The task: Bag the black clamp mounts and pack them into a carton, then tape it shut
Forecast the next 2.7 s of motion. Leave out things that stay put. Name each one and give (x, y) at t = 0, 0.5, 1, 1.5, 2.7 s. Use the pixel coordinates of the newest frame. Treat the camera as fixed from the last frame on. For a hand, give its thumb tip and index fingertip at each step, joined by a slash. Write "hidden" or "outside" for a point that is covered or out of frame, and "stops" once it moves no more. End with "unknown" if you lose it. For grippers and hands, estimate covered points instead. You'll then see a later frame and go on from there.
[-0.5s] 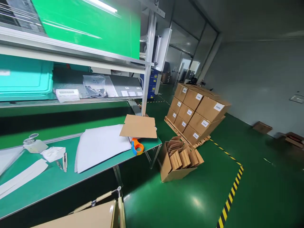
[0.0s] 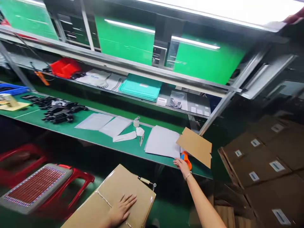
left hand: (129, 224)/(138, 205) (141, 174)/(142, 171) (156, 108)/(153, 105) (163, 101)/(162, 99) (163, 99)/(161, 100)
right hand: (175, 159)/(174, 160) (163, 106)/(163, 107) (165, 107)/(165, 110) (168, 104)/(168, 101) (167, 99)/(166, 101)

